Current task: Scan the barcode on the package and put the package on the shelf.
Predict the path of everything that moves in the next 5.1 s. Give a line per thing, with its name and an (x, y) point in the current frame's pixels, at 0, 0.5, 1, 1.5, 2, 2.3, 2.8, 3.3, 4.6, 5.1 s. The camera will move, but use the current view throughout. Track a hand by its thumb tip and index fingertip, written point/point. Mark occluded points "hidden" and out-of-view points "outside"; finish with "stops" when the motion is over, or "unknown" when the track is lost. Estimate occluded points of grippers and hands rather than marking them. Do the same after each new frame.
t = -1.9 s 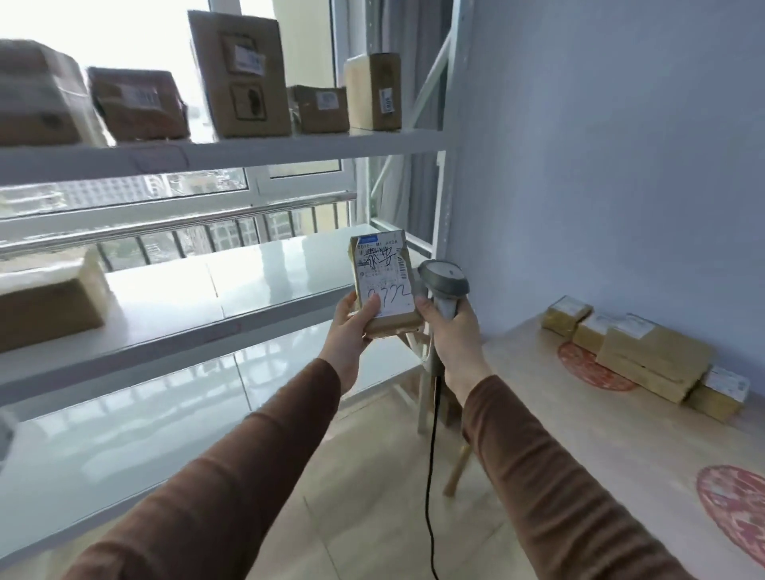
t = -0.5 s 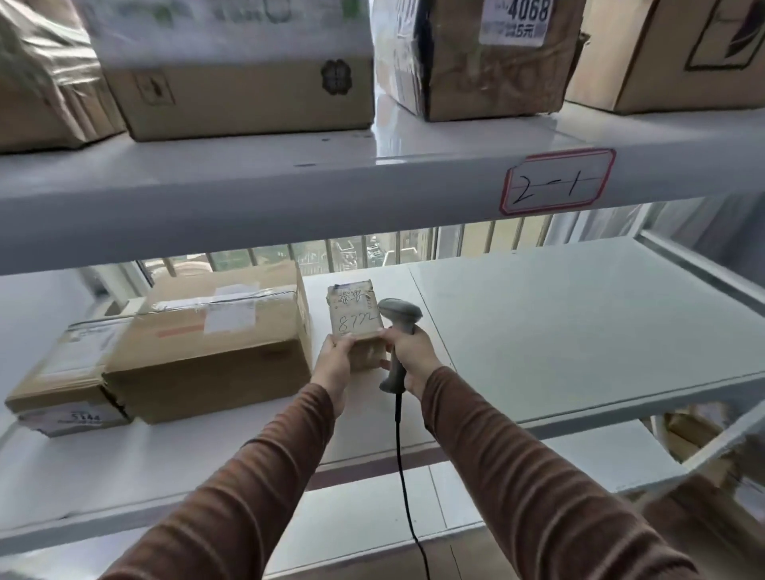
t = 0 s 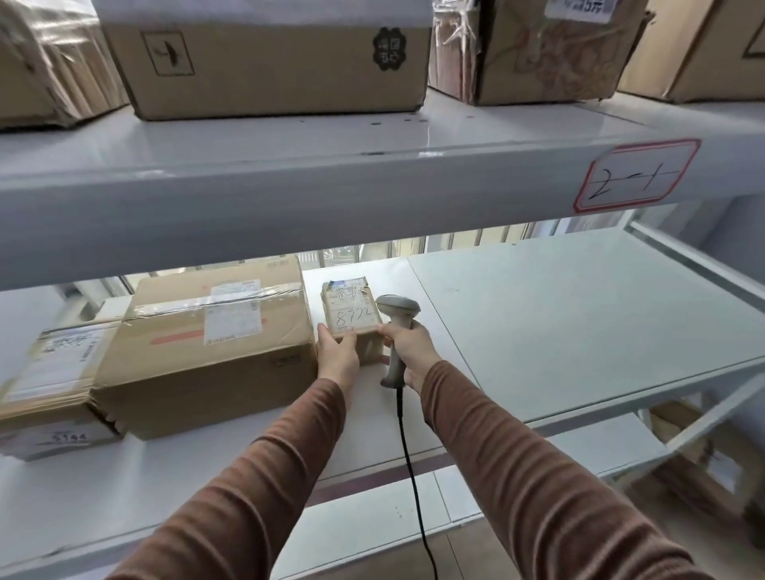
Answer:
gray corded barcode scanner: (398, 325) (499, 309) outside outside hidden hidden outside outside hidden hidden
left hand: (349, 325)/(321, 320) (442, 295)/(416, 270) outside outside outside outside outside outside unknown
right hand: (377, 329)/(381, 325) (474, 306)/(485, 298) outside outside unknown

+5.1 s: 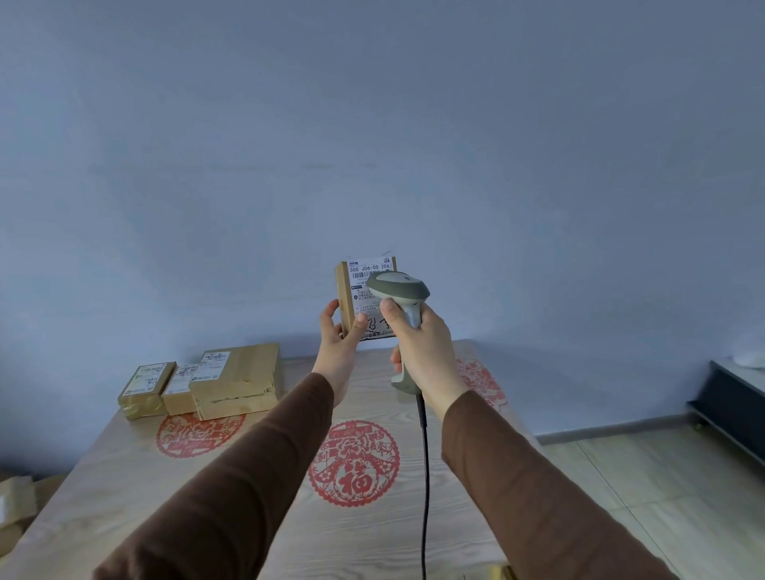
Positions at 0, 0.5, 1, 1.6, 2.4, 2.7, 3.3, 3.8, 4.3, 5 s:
gray corded barcode scanner: (404, 307) (431, 313) (370, 333) outside hidden hidden hidden hidden hidden (74, 451)
small cardboard package with white label: (366, 298) (384, 301) (292, 326) outside hidden hidden hidden hidden hidden hidden
left hand: (364, 313)/(344, 300) (384, 317)/(362, 304) (288, 347)/(258, 333) outside unknown
right hand: (386, 296)/(387, 308) (414, 302)/(412, 310) (347, 331)/(351, 328) outside unknown

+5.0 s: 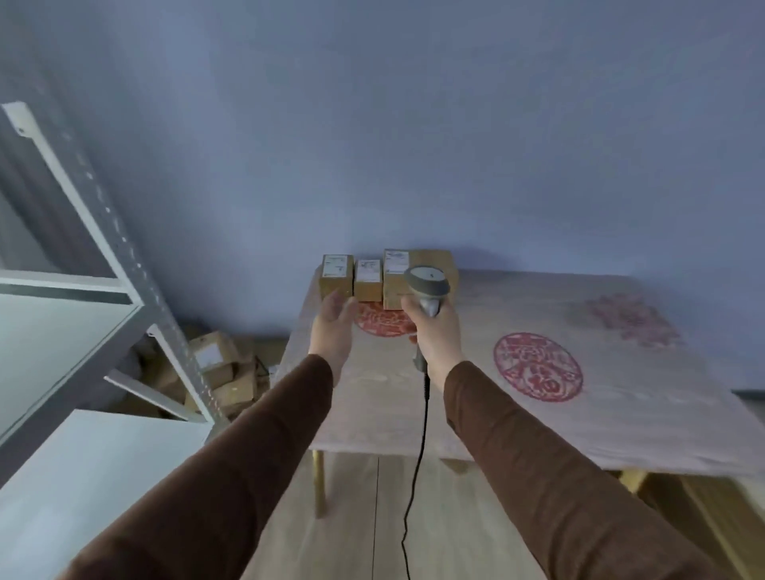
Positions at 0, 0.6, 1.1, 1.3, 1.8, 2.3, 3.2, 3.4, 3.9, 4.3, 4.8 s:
gray corded barcode scanner: (428, 299) (477, 248) (466, 264) (467, 265) (538, 232) outside outside outside outside outside outside
large taped cardboard package: (417, 273) (417, 273) (419, 273) (420, 273) (477, 228) (669, 142) outside outside outside outside outside
left hand: (354, 302)/(353, 294) (404, 252)/(390, 253) (395, 259)/(383, 265) (395, 262)/(385, 265) (442, 232)/(439, 225) (587, 151)/(580, 155) (702, 90)/(617, 92) (714, 97)/(640, 91) (729, 105)/(657, 94) (758, 99)/(647, 95) (724, 104)/(657, 98)
right hand: (405, 296)/(413, 292) (461, 245)/(465, 252) (453, 261)/(458, 266) (454, 264)/(459, 267) (520, 235)/(527, 234) (733, 184)/(744, 176) outside outside outside outside outside

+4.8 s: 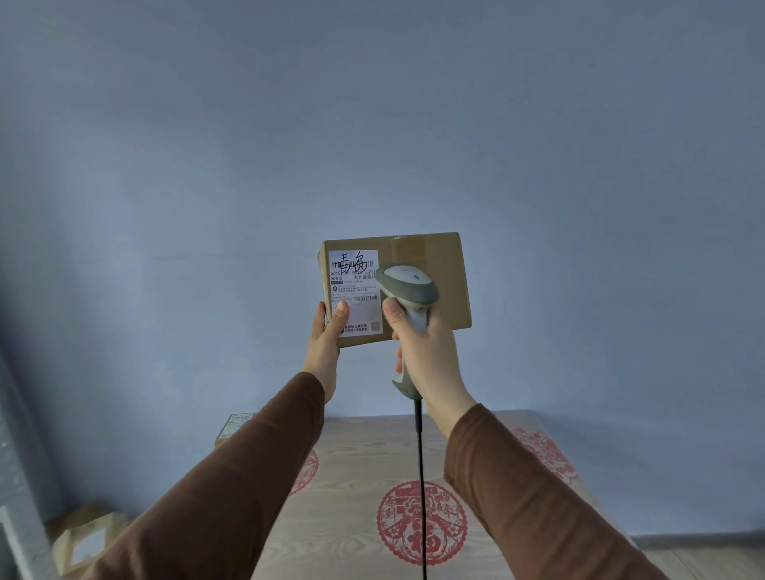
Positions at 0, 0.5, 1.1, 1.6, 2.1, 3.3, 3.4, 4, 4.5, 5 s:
gray corded barcode scanner: (410, 307) (367, 328) outside outside outside outside outside (269, 416) (286, 406) (288, 425)
large taped cardboard package: (394, 287) (224, 320) hidden hidden hidden hidden hidden hidden hidden hidden
left hand: (347, 303)/(344, 295) (183, 337)/(203, 338) outside unknown
right hand: (389, 297)/(394, 300) (341, 325)/(349, 323) outside outside outside outside outside (252, 413)/(258, 416) (273, 404)/(279, 408) (277, 425)/(281, 425)

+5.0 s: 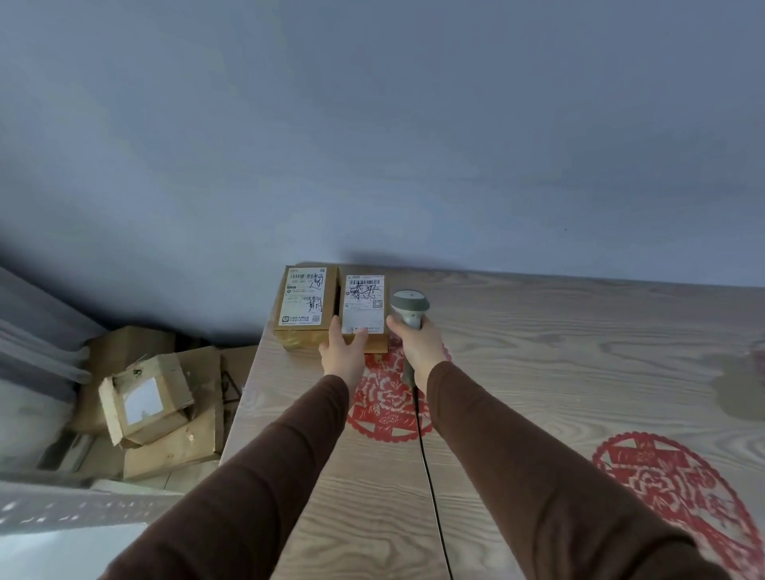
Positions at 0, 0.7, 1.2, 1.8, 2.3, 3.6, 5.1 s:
gray corded barcode scanner: (410, 316) (481, 307) outside hidden hidden hidden outside
small cardboard package with scribbled label: (365, 311) (422, 286) (764, 373) outside hidden hidden hidden
left hand: (364, 326)/(337, 314) (411, 306)/(399, 299) outside/(715, 425) unknown
right hand: (389, 317)/(395, 313) (452, 313)/(460, 304) outside unknown

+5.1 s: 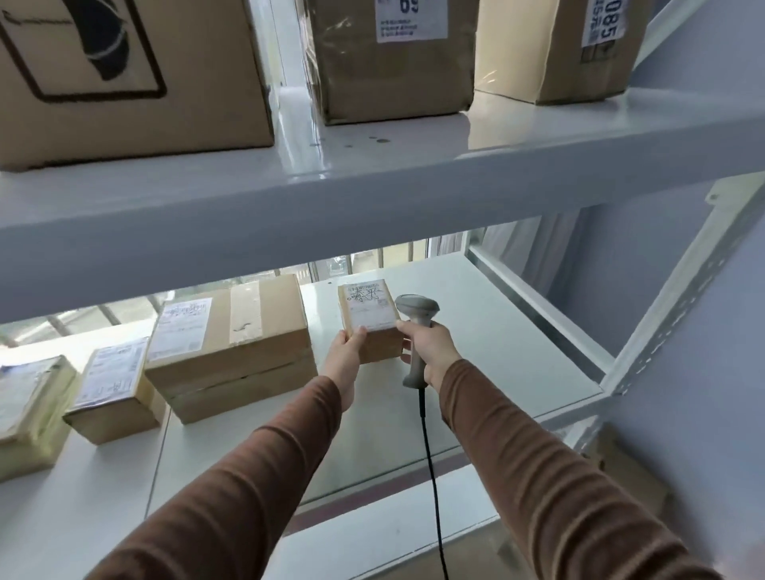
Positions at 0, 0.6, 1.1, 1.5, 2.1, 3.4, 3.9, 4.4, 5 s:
gray corded barcode scanner: (417, 324) (416, 316) (651, 422) outside outside hidden hidden hidden hidden
small cardboard package with scribbled label: (371, 317) (354, 320) (354, 320) hidden hidden hidden hidden hidden hidden
left hand: (366, 329)/(372, 328) (360, 317)/(326, 302) (569, 403)/(540, 362) outside outside unknown
right hand: (397, 325)/(400, 325) (396, 311)/(402, 316) (617, 408)/(624, 410) outside outside unknown

